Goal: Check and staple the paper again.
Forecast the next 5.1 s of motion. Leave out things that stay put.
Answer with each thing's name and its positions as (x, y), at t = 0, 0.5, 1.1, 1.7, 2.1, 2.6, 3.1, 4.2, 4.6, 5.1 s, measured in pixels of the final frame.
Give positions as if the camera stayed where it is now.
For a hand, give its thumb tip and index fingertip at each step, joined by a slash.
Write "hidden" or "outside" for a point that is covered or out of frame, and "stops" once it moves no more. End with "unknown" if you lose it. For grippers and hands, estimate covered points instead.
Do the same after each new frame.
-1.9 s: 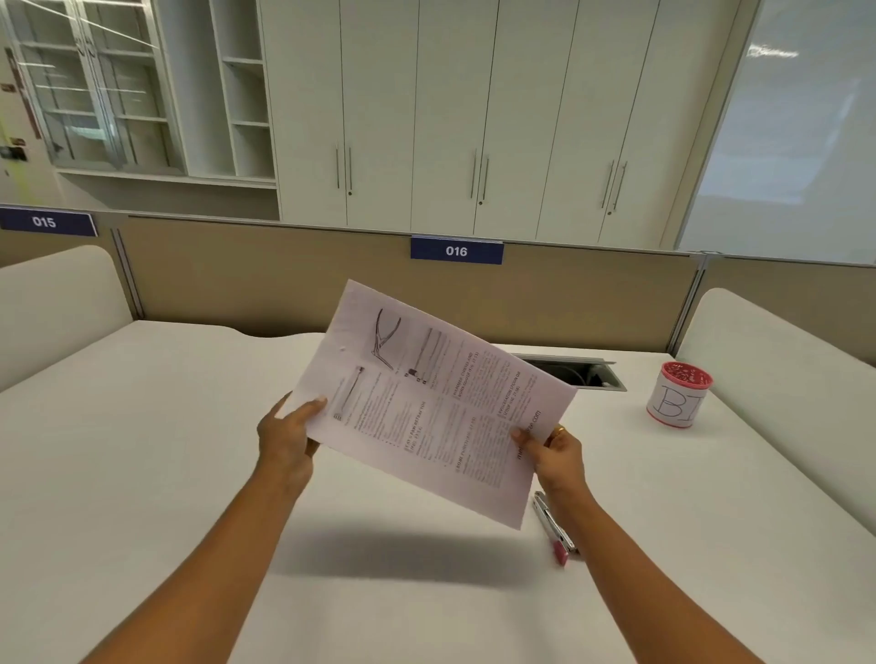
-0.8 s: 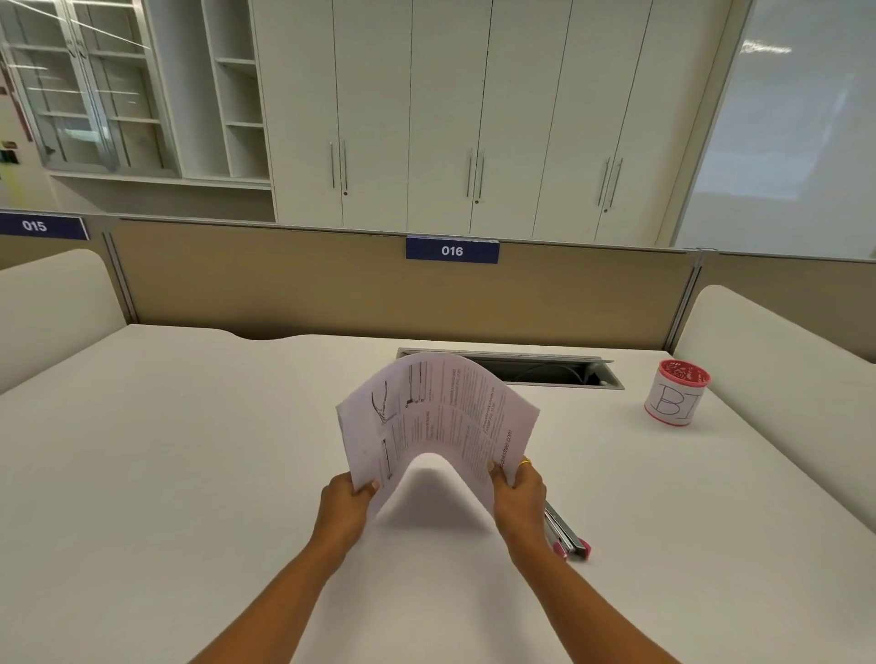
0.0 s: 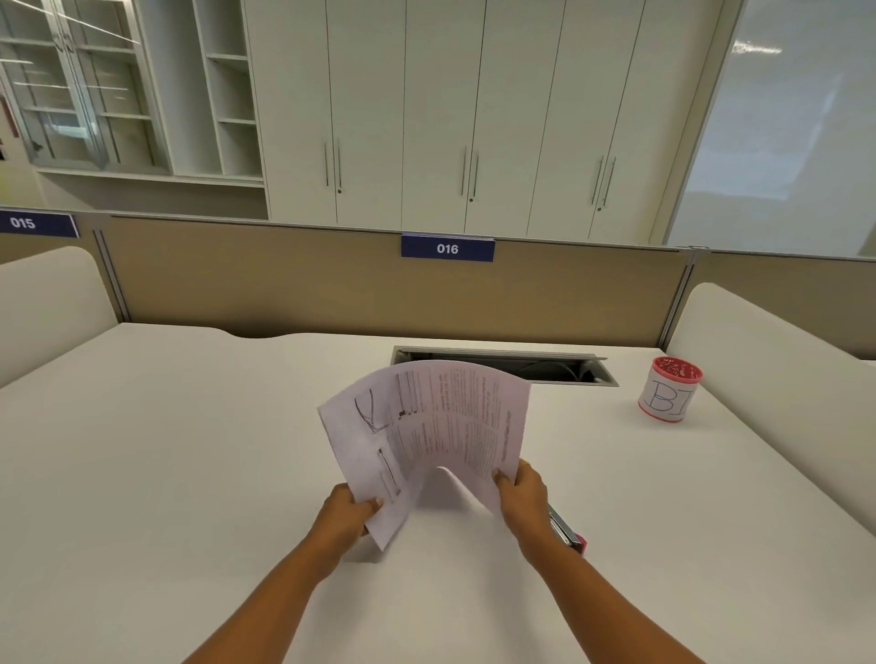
printed paper sheets: (435, 418) (404, 460) (407, 458) (414, 465) (417, 466) (414, 466) (413, 461) (416, 470) stops
pink and silver stapler: (564, 528) (564, 528) (564, 528) (564, 528) (553, 543) (520, 541) (495, 517) (472, 553) (462, 585) (457, 574)
left hand: (376, 499)/(379, 486) (404, 507)/(404, 483) (416, 511)/(416, 500) (412, 546)/(409, 542) (414, 550)/(411, 547) (411, 548)/(408, 547) (410, 538)/(408, 537) (424, 533)/(422, 538) (416, 532)/(413, 535) (418, 537)/(413, 538)
right hand: (499, 469)/(499, 457) (483, 463)/(488, 473) (436, 516)/(440, 516) (485, 489)/(489, 496) (554, 511)/(527, 500) (538, 527)/(511, 501) (493, 522)/(502, 519) (434, 528)/(445, 533) (447, 511)/(432, 544) (437, 509)/(430, 545)

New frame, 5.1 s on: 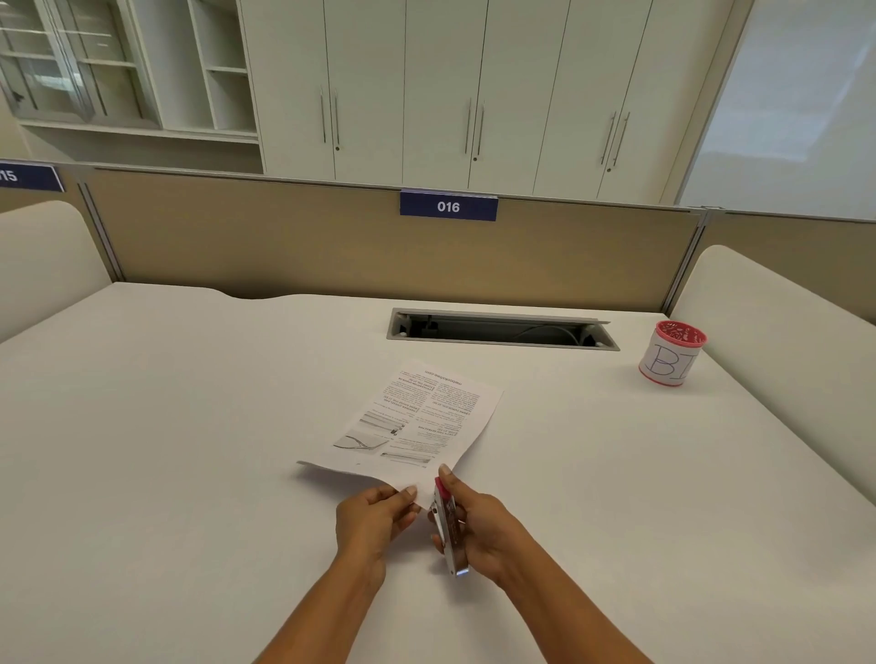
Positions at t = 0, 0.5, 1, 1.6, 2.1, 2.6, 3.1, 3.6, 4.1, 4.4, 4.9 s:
left hand: (414, 492)/(409, 493) (417, 494)/(412, 498) (418, 492)/(413, 499) (418, 494)/(409, 501) (412, 480)/(413, 499) (446, 479)/(424, 513) (439, 484)/(426, 514) (440, 485)/(428, 510) (440, 483)/(427, 512) (418, 473)/(431, 506) (404, 492)/(413, 485)
right hand: (433, 466)/(425, 501) (423, 470)/(415, 501) (424, 469)/(416, 504) (418, 475)/(416, 504) (420, 472)/(420, 505) (418, 477)/(411, 506) (418, 480)/(411, 508) (416, 483)/(416, 511) (417, 482)/(414, 507) (418, 477)/(413, 503) (453, 460)/(430, 495)

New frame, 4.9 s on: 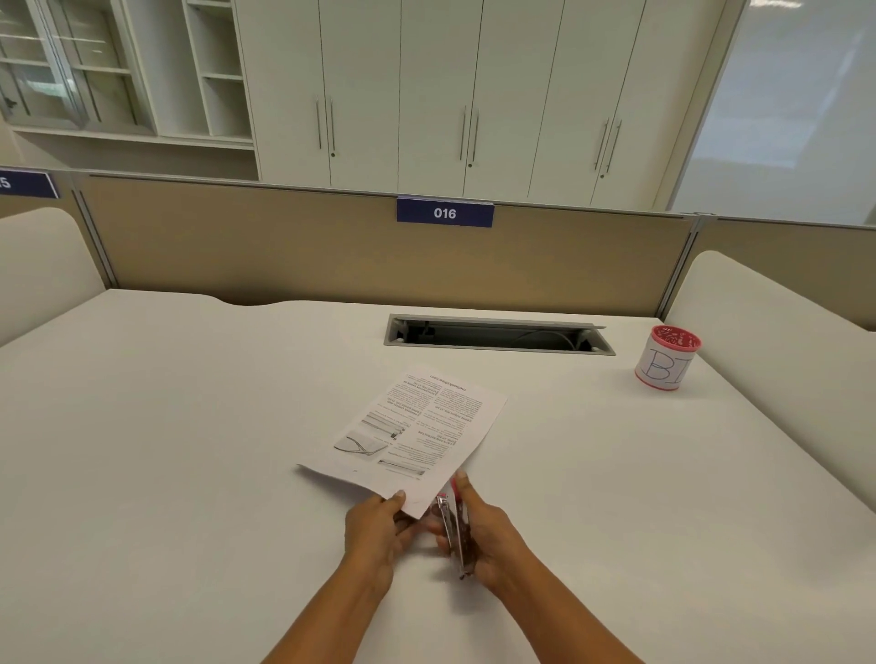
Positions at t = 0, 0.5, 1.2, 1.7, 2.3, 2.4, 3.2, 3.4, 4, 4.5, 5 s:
printed paper sheets: (409, 433) (412, 437) (412, 435) (419, 433) (422, 434) (415, 433) (434, 444) (440, 448) (456, 471) stops
pink and silver stapler: (454, 531) (514, 476) (551, 468) (563, 485) stops
left hand: (404, 499)/(412, 492) (418, 510)/(411, 501) (419, 503)/(409, 500) (427, 486)/(418, 484) (412, 417)/(407, 423) (426, 426)/(401, 425) (370, 427)/(379, 408) (381, 438)/(377, 420) (390, 484)/(391, 453) (396, 475)/(385, 445) (421, 491)/(399, 454)
right hand: (452, 466)/(429, 502) (508, 479)/(509, 478) (541, 471)/(562, 460) (489, 465)/(501, 419) (439, 432)/(436, 437) (424, 440)/(418, 447) (485, 447)/(489, 437) (501, 454)/(493, 448) (532, 485)/(518, 484) (498, 472)/(499, 449) (463, 487)/(486, 453)

